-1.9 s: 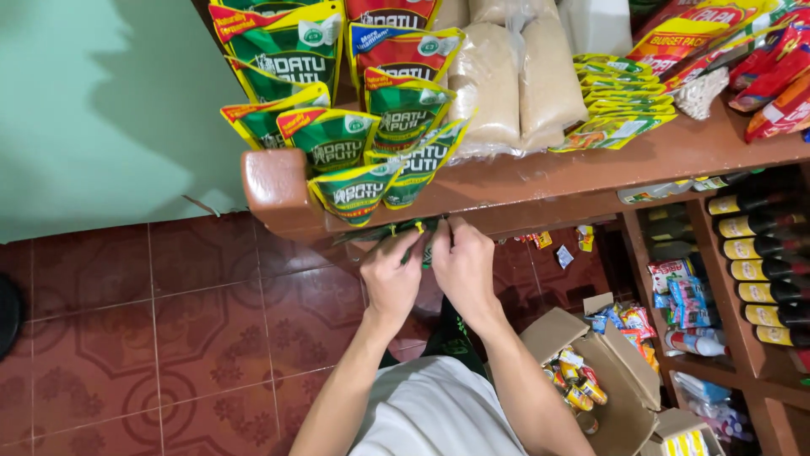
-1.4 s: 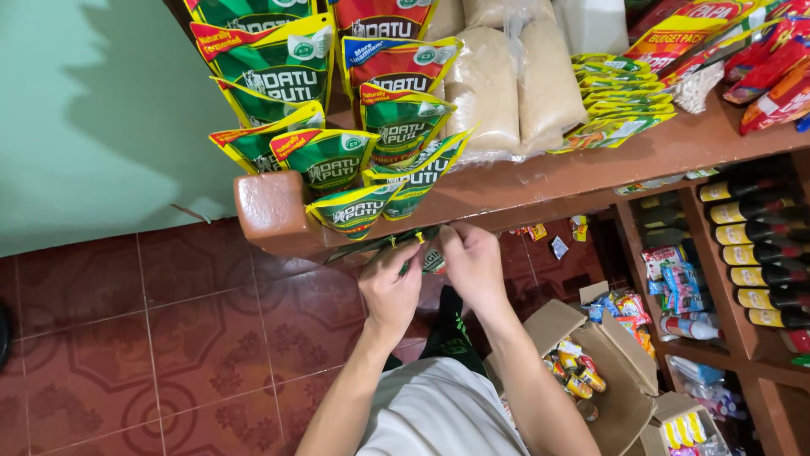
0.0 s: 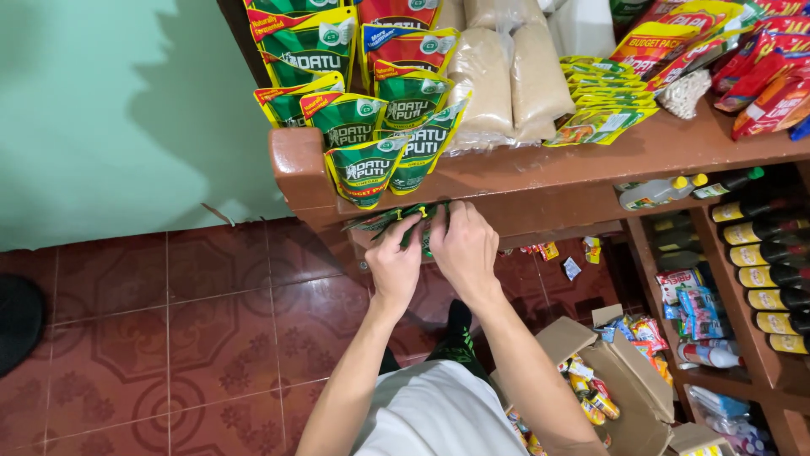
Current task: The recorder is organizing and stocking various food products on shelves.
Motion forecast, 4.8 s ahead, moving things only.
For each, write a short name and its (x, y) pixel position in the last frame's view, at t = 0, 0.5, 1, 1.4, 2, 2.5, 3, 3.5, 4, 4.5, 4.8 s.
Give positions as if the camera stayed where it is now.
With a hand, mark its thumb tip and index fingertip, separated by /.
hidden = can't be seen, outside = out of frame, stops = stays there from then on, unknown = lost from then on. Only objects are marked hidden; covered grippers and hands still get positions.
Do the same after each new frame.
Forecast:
green Del Monte Original sauce pouch: (427, 237) (428, 233) (430, 234) (447, 222) stops
green Del Monte pineapple tidbits pouch: hidden hidden hidden hidden hidden outside outside (795, 18) outside outside outside
left hand: (419, 225)/(414, 214) (422, 229)/(418, 219) (425, 235)/(421, 224) (407, 251)/(398, 238) (557, 260)/(564, 252) (716, 250)/(732, 245) (729, 182)/(748, 172) (686, 108)/(687, 79) (708, 87)/(720, 92) outside outside
right hand: (441, 209)/(448, 214) (444, 209)/(447, 217) (448, 209)/(445, 210) (495, 220)/(468, 229) (602, 243)/(571, 248) (732, 271)/(697, 271) (765, 178)/(753, 178) (717, 55)/(753, 5) (746, 141)/(763, 137) outside outside

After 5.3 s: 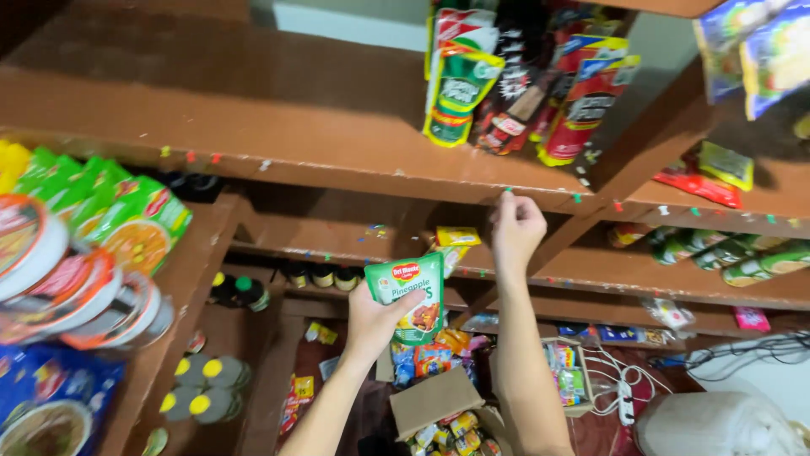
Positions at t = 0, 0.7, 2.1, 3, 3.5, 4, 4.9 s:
green Del Monte pineapple tidbits pouch: (410, 296) (427, 280) outside outside outside outside hidden
green push pin: (509, 191) (489, 182) hidden outside outside outside outside
left hand: (422, 294)/(412, 276) (433, 280)/(423, 265) outside/(266, 437) outside outside outside outside
right hand: (512, 193)/(502, 210) (491, 180)/(478, 200) (303, 415)/(313, 435) outside outside outside outside

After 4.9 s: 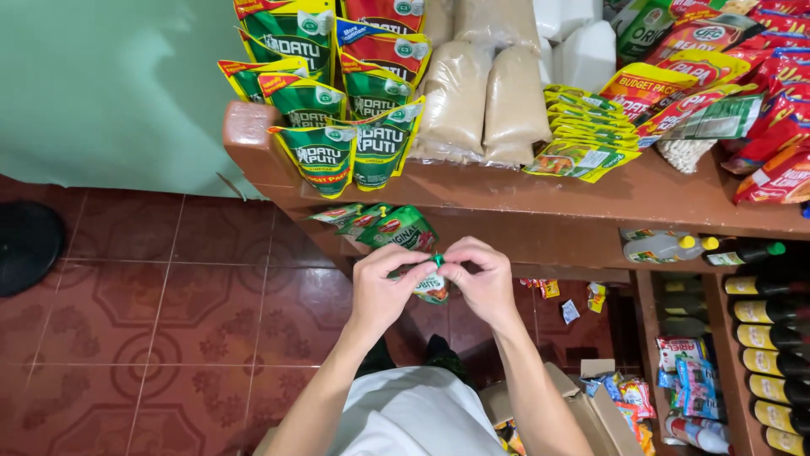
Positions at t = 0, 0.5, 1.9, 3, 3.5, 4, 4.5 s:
green Del Monte pineapple tidbits pouch: (429, 281) (430, 256) (419, 243) (413, 238) (417, 252) stops
green push pin: (438, 260) (434, 235) (420, 216) (420, 228) (424, 234) stops
left hand: (431, 267)/(425, 255) (425, 243)/(417, 235) (413, 227)/(408, 219) (409, 240)/(407, 228) (410, 239)/(406, 232) stops
right hand: (437, 271)/(443, 261) (436, 242)/(442, 232) (426, 224)/(432, 214) (422, 235)/(426, 234) (432, 240)/(424, 245) (431, 239)/(422, 242) (433, 239)/(430, 249)

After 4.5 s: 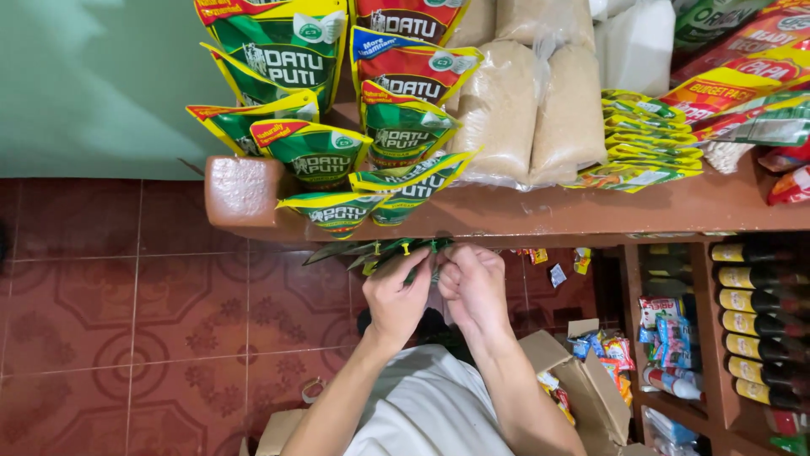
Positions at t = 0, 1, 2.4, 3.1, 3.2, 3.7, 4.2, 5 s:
green Del Monte pineapple tidbits pouch: (434, 263) (432, 255) (459, 245) (450, 252) (450, 252) (449, 250) (439, 252) (435, 251)
left hand: (428, 259)/(425, 250) (449, 280)/(434, 250) (441, 261)/(449, 276) (433, 261)/(444, 266) (434, 260)/(446, 256) (436, 256)/(446, 247) (433, 255)/(443, 247) (428, 253)/(442, 248)
right hand: (450, 250)/(448, 263) (454, 244)/(442, 253) (451, 255)/(447, 267) (446, 256)/(444, 263) (445, 255)/(447, 263) (450, 252)/(465, 257) (438, 252)/(466, 205) (442, 251)/(458, 209)

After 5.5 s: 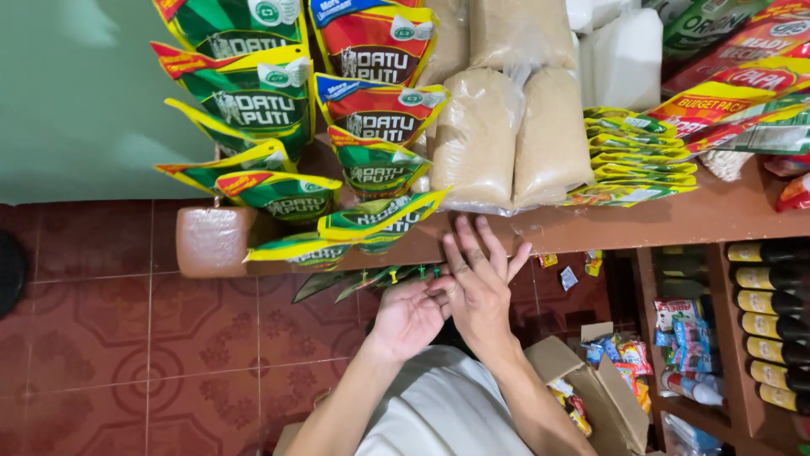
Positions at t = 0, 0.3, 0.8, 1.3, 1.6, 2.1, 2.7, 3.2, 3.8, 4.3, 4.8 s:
green Del Monte pineapple tidbits pouch: (428, 275) (428, 279) (417, 261) (373, 251) stops
left hand: (423, 281)/(435, 275) (424, 281)/(434, 273) (421, 268)/(437, 260) (422, 273)/(452, 263) (436, 291)/(464, 278) (494, 299)/(517, 291) (711, 310)/(728, 315) outside outside outside outside
right hand: (438, 276)/(445, 239) (439, 276)/(442, 240) (432, 276)/(438, 235) (471, 292)/(477, 272) (482, 300)/(489, 285) (539, 311)/(542, 297) (750, 343)/(750, 328) outside outside outside outside

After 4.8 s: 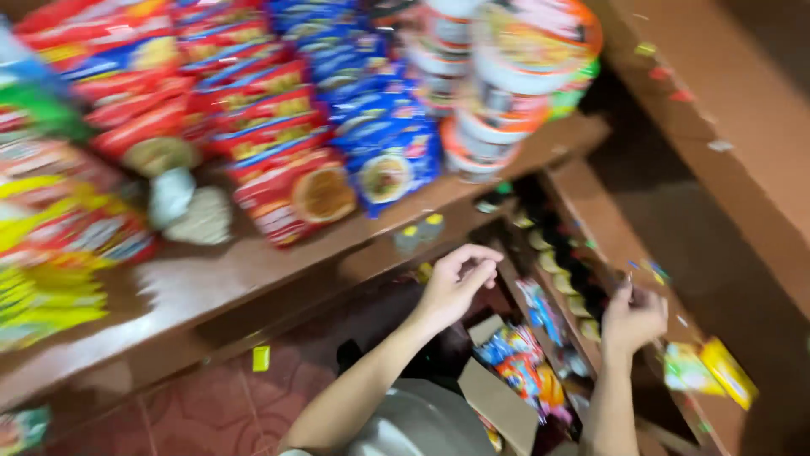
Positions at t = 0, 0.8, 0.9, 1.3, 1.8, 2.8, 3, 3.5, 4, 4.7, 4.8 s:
green Del Monte pineapple tidbits pouch: (171, 196) (159, 208) (147, 212) (244, 360) outside outside outside outside outside outside outside
left hand: (490, 266)/(497, 263) (172, 249)/(138, 220) (150, 252)/(131, 229) (215, 410)/(202, 403) outside/(187, 407) outside/(149, 452) outside outside outside outside outside
right hand: (627, 283)/(628, 292) (358, 339)/(362, 337) (347, 348)/(351, 346) (328, 369)/(322, 366) (268, 432)/(271, 431) (216, 432)/(217, 429) (214, 430)/(218, 424) (210, 419)/(217, 408) (176, 443)/(172, 432) (109, 453)/(106, 447) (103, 444)/(100, 438)

